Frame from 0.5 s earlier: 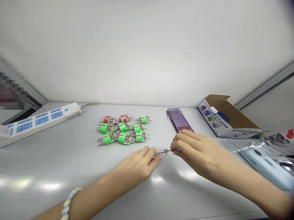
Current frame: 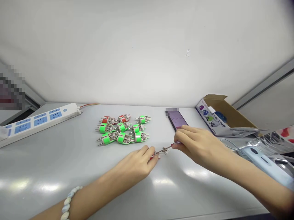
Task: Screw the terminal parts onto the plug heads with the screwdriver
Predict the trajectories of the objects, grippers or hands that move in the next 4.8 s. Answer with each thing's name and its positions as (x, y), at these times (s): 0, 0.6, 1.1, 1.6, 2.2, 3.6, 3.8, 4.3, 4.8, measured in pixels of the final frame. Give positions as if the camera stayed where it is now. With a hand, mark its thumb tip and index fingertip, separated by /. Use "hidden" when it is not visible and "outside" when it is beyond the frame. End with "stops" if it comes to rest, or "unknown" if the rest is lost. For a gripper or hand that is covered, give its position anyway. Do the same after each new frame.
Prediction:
small red-handled screwdriver: (171, 146) (171, 145) (171, 146) (171, 147) (170, 146) (172, 150) (172, 150) (170, 146) (171, 133)
right hand: (174, 142)/(181, 149) (175, 142)/(178, 146) (173, 142)/(181, 148) (173, 141)/(181, 149) (175, 141)/(180, 149) (184, 146)/(184, 156) (191, 147)/(187, 158) (185, 142)/(186, 154) (168, 129)/(173, 133)

